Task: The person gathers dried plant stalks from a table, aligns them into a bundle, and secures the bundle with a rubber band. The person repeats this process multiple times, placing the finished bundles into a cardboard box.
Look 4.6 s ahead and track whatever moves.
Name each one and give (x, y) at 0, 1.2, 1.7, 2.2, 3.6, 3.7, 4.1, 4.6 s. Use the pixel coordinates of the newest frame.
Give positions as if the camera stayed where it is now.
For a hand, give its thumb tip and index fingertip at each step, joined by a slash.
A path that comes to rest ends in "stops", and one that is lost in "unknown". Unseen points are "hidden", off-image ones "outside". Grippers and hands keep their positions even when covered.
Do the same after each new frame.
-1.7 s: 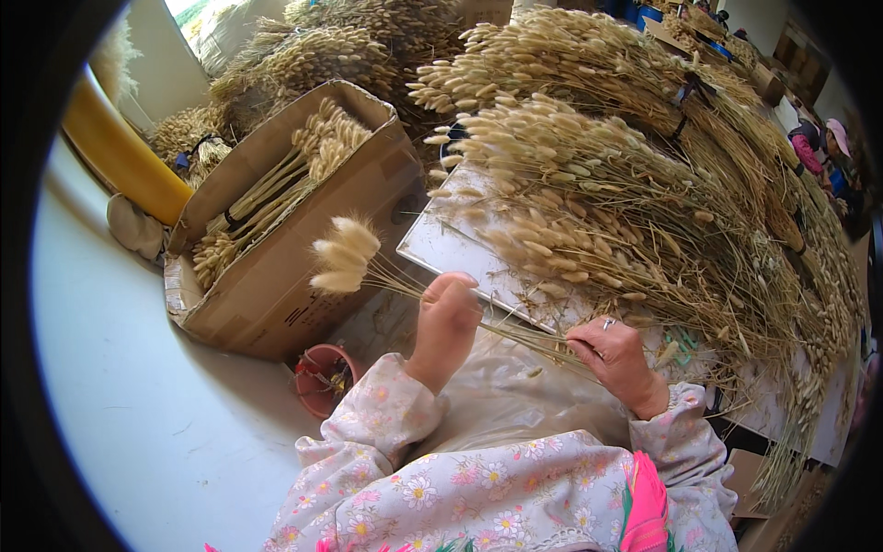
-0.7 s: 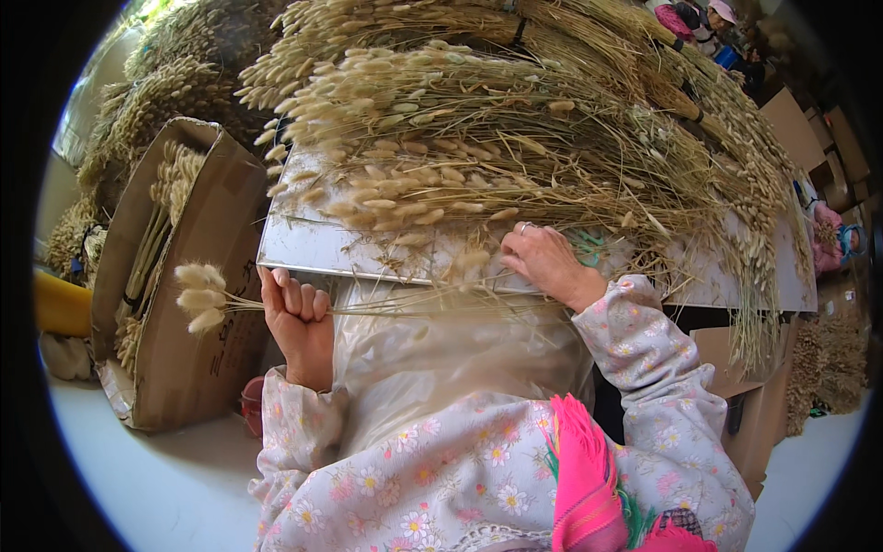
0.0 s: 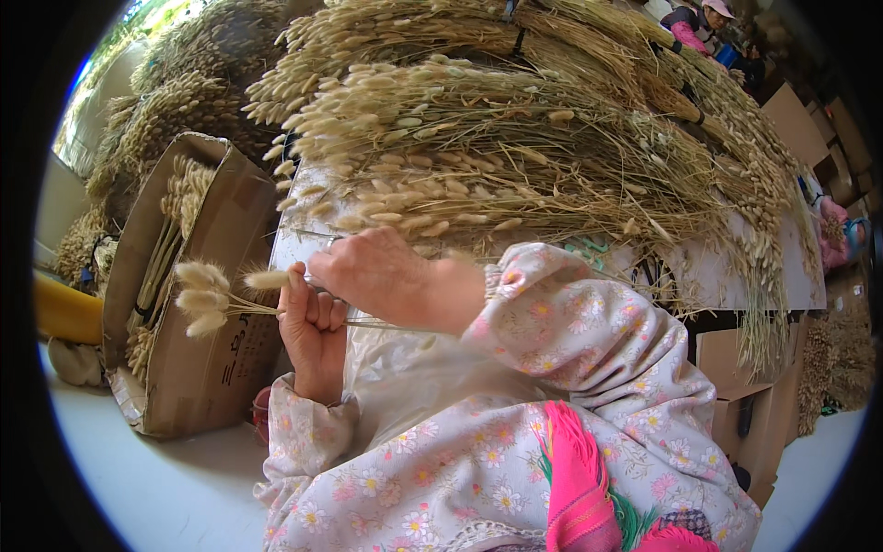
small bunch of dried bunny-tail grass: (352, 322) (262, 307) (332, 309) (333, 324) (324, 314) (326, 316) (325, 324) (347, 318)
left hand: (287, 276)/(298, 262) (258, 295)/(293, 254) (259, 280)/(284, 261) (249, 288)/(273, 294) (257, 269)/(266, 258) (260, 272)/(268, 260) (256, 287)/(260, 254) (256, 269)/(268, 256)
right hand: (329, 278)/(337, 273) (453, 297)/(452, 290) (456, 285)/(459, 273) (482, 275)/(485, 272) (546, 250)/(539, 236) (500, 249)/(494, 225) (368, 306)/(381, 302) (745, 240)/(738, 237)

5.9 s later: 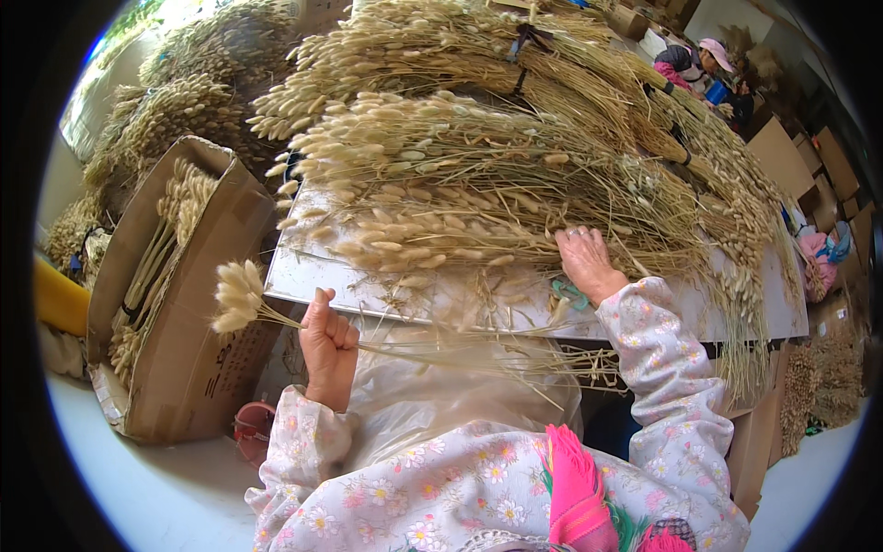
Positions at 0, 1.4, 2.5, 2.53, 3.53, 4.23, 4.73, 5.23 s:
small bunch of dried bunny-tail grass: (364, 346) (360, 345) (358, 342) (359, 342) (363, 344) (365, 345) (363, 345) (357, 321)
left hand: (314, 292)/(327, 295) (317, 292)/(327, 297) (312, 291)/(323, 296) (312, 291)/(324, 296) (318, 290)/(329, 294) (317, 291)/(330, 295) (314, 290)/(327, 292) (310, 268)/(317, 250)
right hand: (563, 252)/(561, 245) (525, 231)/(525, 210) (589, 169)/(599, 162) (593, 162)/(606, 158) (615, 208)/(617, 194) (551, 211)/(552, 209) (568, 171)/(575, 171) (540, 232)/(539, 229)

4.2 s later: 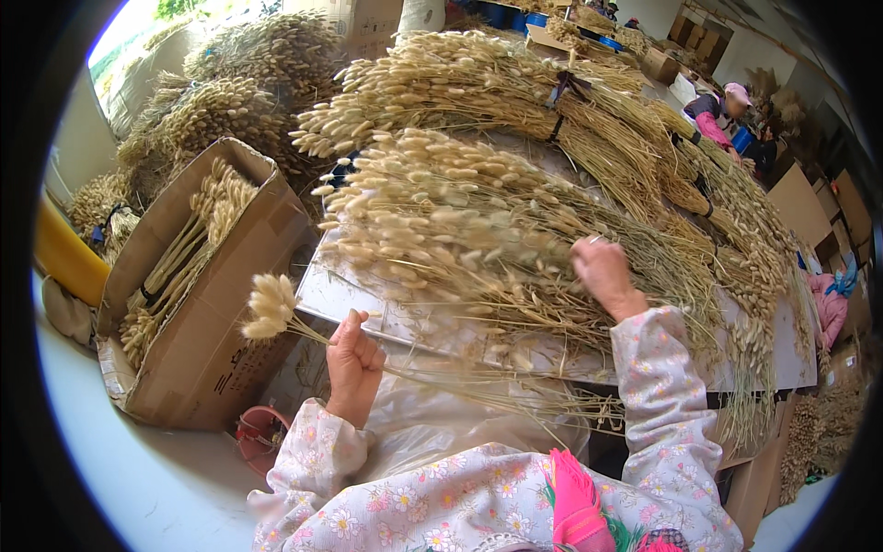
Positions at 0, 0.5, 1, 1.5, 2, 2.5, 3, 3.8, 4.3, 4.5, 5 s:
small bunch of dried bunny-tail grass: (389, 368) (387, 368) (385, 345) (369, 351) (353, 352) (342, 343) (292, 330) (363, 346) (332, 354) (301, 359) (287, 355)
left hand: (349, 311)/(361, 317) (347, 310)/(358, 314) (346, 290)/(353, 273) (315, 298)/(331, 292) (286, 301)/(300, 294) (280, 293)/(292, 288) (312, 303)/(330, 296) (291, 300)/(315, 291) (261, 310)/(274, 319) (231, 319)/(240, 332) (204, 300)/(212, 327)
right hand: (577, 259)/(578, 257) (597, 222)/(603, 223) (565, 279)/(565, 275) (464, 319)/(457, 271) (454, 317)/(455, 312) (628, 303)/(626, 296) (462, 348)/(452, 335) (531, 327)/(530, 324) (634, 279)/(640, 282) (653, 306)/(659, 289) (518, 439)/(503, 402)

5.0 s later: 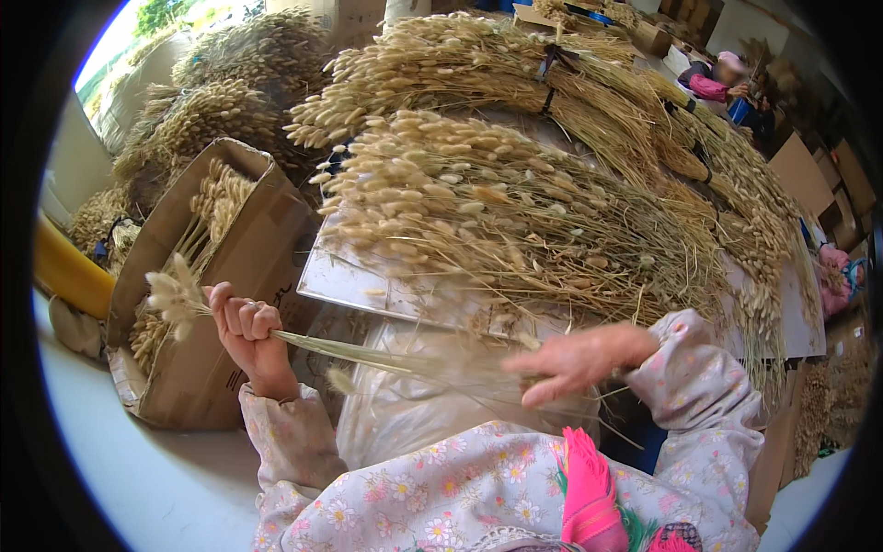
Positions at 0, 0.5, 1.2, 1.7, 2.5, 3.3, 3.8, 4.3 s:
small bunch of dried bunny-tail grass: (292, 338) (393, 323) (395, 322) (392, 322) (416, 322) (389, 317) (319, 298) (327, 298)
left hand: (208, 292)/(217, 316) (334, 268)/(354, 280) (344, 269)/(358, 268) (347, 272)/(356, 265) (381, 267)/(387, 249) (338, 264)/(349, 260) (328, 279)/(363, 261) (330, 265)/(361, 280)
right hand: (527, 407)/(511, 373) (542, 217)/(547, 214) (546, 194)/(546, 191) (551, 190)/(549, 184) (405, 268)/(397, 257) (627, 309)/(629, 305) (520, 322)/(517, 316) (503, 342)/(503, 335)

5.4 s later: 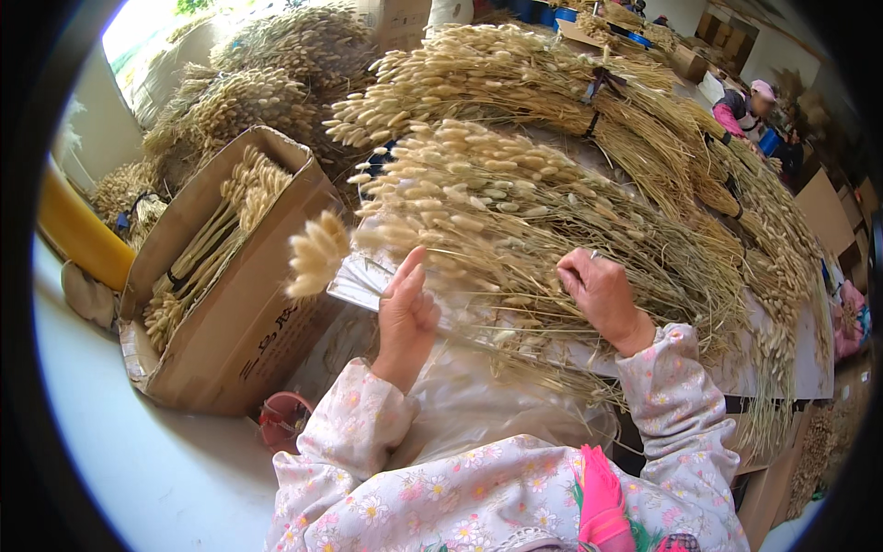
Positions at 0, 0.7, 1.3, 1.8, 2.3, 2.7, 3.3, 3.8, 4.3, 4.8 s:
small bunch of dried bunny-tail grass: (439, 327) (425, 329) (411, 326) (405, 328) (409, 328) (411, 330) (361, 299) (362, 307) (408, 321) (350, 329)
left hand: (414, 269)/(419, 251) (373, 265)/(393, 260) (357, 263)/(373, 252) (346, 268)/(363, 258) (352, 266)/(372, 257) (362, 264)/(381, 256) (364, 287)/(413, 248) (373, 270)/(417, 263) (340, 264)/(360, 266) (280, 282)/(292, 289)
right hand: (561, 270)/(568, 268) (537, 287)/(535, 288) (668, 304)/(667, 286) (505, 303)/(501, 290) (570, 299)/(564, 283) (521, 311)/(524, 307) (501, 305)/(500, 298) (464, 342)/(463, 325) (644, 285)/(648, 289) (691, 318)/(682, 287)

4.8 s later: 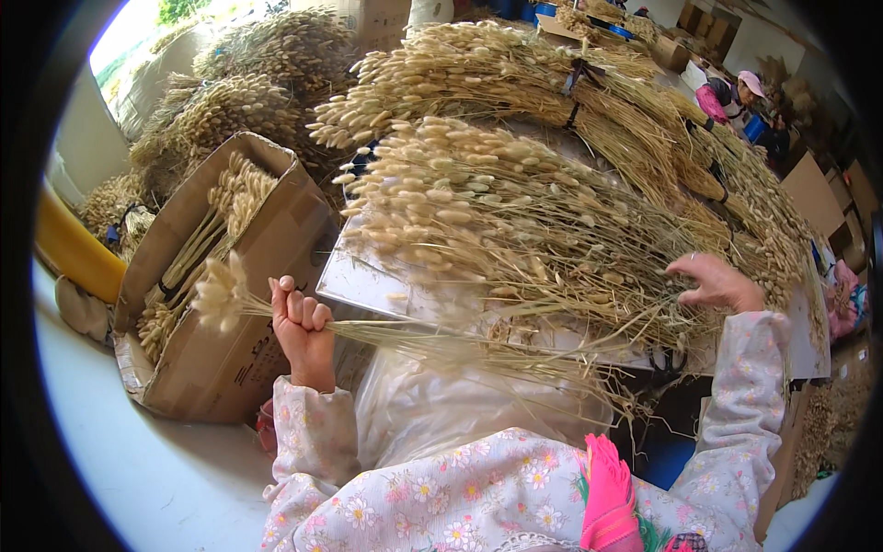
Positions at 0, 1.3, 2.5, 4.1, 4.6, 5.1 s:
small bunch of dried bunny-tail grass: (339, 327) (427, 316) (405, 316) (404, 307) stops
left hand: (269, 284)/(281, 290) (395, 254)/(402, 237) (350, 253)/(361, 248) (346, 240)/(360, 228) (341, 240)/(354, 229) (340, 244)/(353, 235)
right hand: (680, 301)/(669, 271) (500, 223)/(505, 222) (554, 259)/(551, 235) (622, 279)/(625, 260) (585, 286)/(600, 282) (635, 301)/(627, 264)

